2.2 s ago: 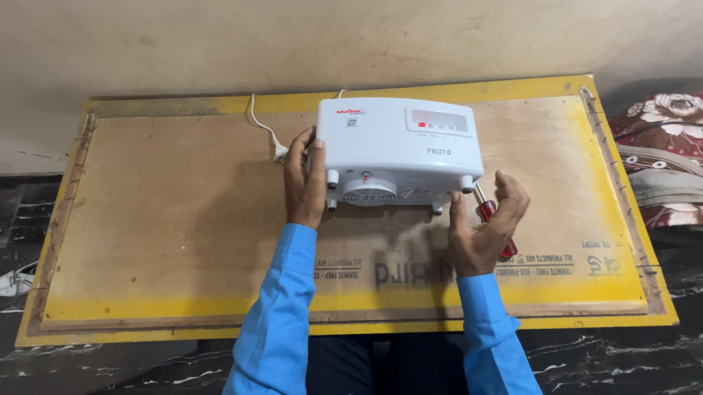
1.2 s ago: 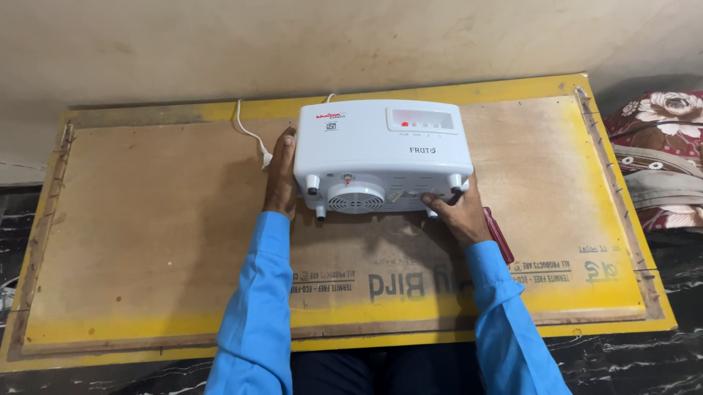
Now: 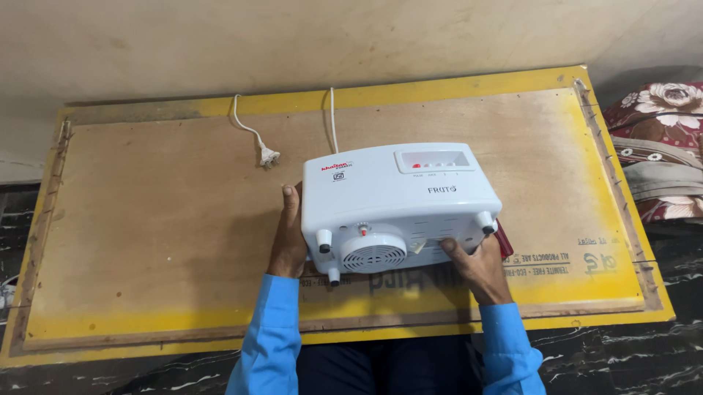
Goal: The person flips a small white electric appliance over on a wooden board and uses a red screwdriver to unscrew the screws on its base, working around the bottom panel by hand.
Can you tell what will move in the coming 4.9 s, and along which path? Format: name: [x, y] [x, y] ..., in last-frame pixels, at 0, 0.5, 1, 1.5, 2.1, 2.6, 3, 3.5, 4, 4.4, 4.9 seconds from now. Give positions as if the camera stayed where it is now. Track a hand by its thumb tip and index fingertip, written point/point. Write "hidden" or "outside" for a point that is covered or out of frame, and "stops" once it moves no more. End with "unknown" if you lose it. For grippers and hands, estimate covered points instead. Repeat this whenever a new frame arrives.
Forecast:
white electric appliance: [400, 206] [396, 201] [388, 184] [388, 182] [386, 180] stops
red-handled screwdriver: [502, 236] [502, 236] [502, 236] [502, 236] [502, 236] [490, 229] [510, 231] [530, 231] [522, 230] stops
left hand: [288, 187]/[322, 177] [282, 191]/[318, 163] [321, 183]/[316, 163] [322, 185]/[317, 164] [301, 177]/[285, 160] [351, 189]/[351, 176] [415, 190]/[425, 179] [404, 168]/[409, 140] [391, 177]/[403, 146] [405, 176]/[405, 150] [420, 174]/[403, 154]
right hand: [442, 245]/[451, 226] [442, 218]/[447, 213] [442, 184]/[446, 183] [442, 184]/[444, 179] [487, 193]/[495, 188] [478, 238]/[502, 224] [508, 217]/[520, 220] [519, 219]/[527, 222] [518, 220]/[527, 223] [516, 220]/[525, 224] [512, 223]/[523, 223]

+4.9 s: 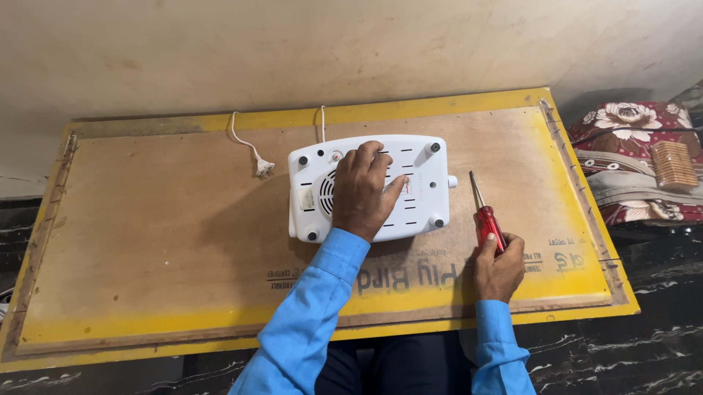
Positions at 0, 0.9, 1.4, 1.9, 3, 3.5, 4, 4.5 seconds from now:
red-handled screwdriver: [485, 218] [517, 207] [504, 208] [497, 202] [465, 191] [464, 192] stops
left hand: [404, 182]/[388, 164] [408, 177]/[384, 130] [411, 178]/[381, 131] [412, 177]/[383, 132] [412, 178]/[385, 132] [416, 174]/[382, 128] [418, 171]/[385, 136] [417, 171]/[384, 136]
right hand: [492, 229]/[503, 230] [527, 224]/[538, 217] [520, 217]/[551, 206] [509, 211]/[538, 194] [465, 197]/[474, 182] [461, 194]/[476, 182] [458, 198]/[473, 185] [451, 202]/[470, 192]

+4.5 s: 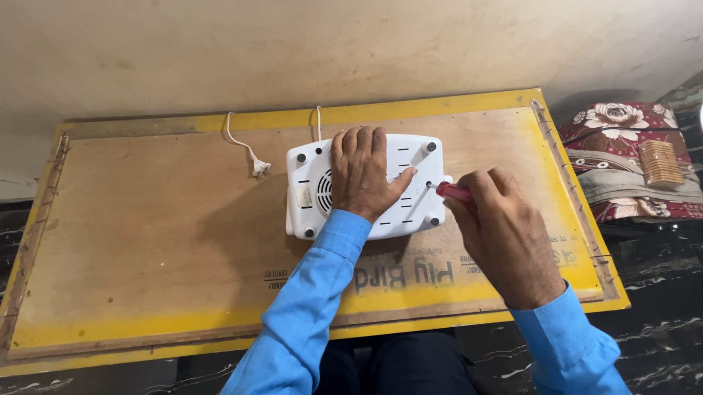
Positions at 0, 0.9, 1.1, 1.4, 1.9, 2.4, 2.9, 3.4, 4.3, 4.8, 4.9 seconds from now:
right hand: [447, 200]/[465, 190] [459, 202]/[458, 193] [461, 210]/[451, 197] [453, 201]/[466, 176] [450, 197]/[477, 200] [474, 212]/[450, 194] [449, 202]/[471, 181] [456, 212]/[463, 201] [452, 201]/[466, 198] [458, 207]/[459, 197] [461, 208]/[458, 196]

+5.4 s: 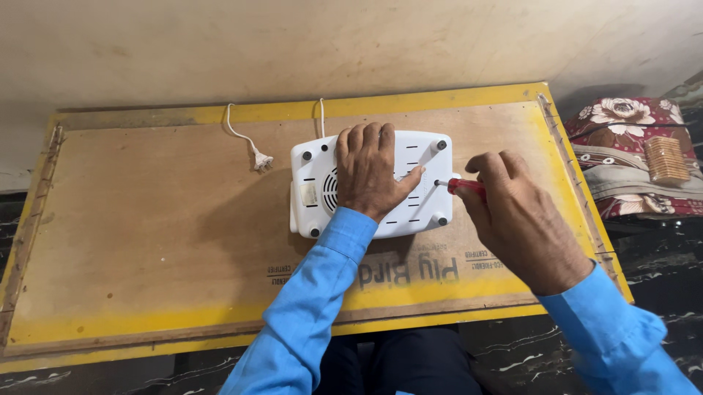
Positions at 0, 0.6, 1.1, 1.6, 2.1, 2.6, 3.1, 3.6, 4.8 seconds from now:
right hand: [462, 191]/[478, 173] [460, 191]/[475, 184] [466, 202]/[465, 172] [465, 191]/[476, 179] [480, 199]/[457, 180] [464, 193]/[474, 173] [458, 202]/[479, 167] [466, 194]/[473, 184] [466, 195]/[476, 183]

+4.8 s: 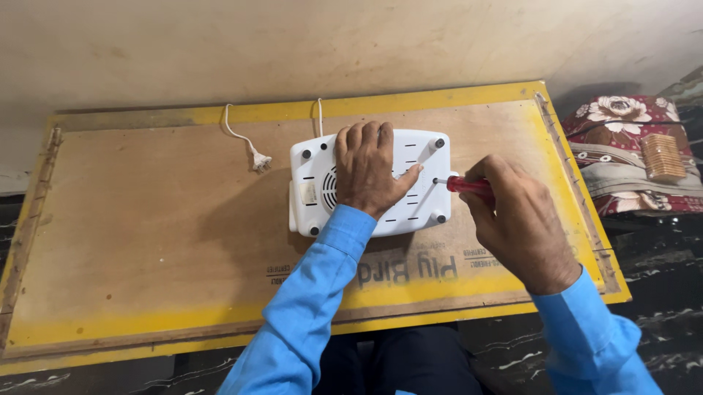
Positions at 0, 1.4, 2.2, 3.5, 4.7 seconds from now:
red-handled screwdriver: [467, 187] [475, 206] [465, 210] [462, 198] [459, 198]
right hand: [465, 193]/[475, 181] [472, 170]/[461, 191] [434, 210]/[474, 178] [458, 216]/[485, 200] [448, 219]/[473, 186]

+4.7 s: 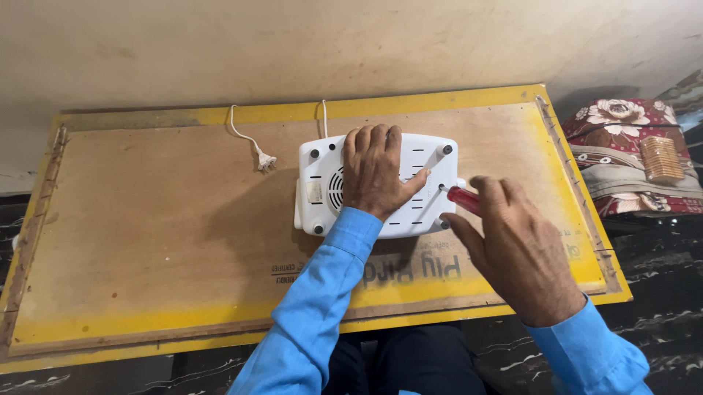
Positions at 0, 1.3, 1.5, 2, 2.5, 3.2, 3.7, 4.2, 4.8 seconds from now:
red-handled screwdriver: [462, 197] [458, 198] [460, 198] [460, 198] [463, 197] [462, 195] [494, 202] [448, 181] [379, 153]
left hand: [425, 172]/[395, 134] [425, 172]/[396, 133] [425, 173]/[395, 133] [424, 172]/[394, 133] [423, 170]/[392, 137] [423, 168]/[391, 136] [420, 172]/[392, 130] [332, 181]/[315, 156] [333, 178]/[302, 152]
right hand: [452, 219]/[476, 186] [460, 215]/[460, 192] [455, 215]/[468, 183] [456, 217]/[463, 177] [467, 213]/[466, 178] [459, 204]/[472, 184] [499, 217]/[504, 189] [457, 189]/[470, 164] [381, 161]/[391, 138]

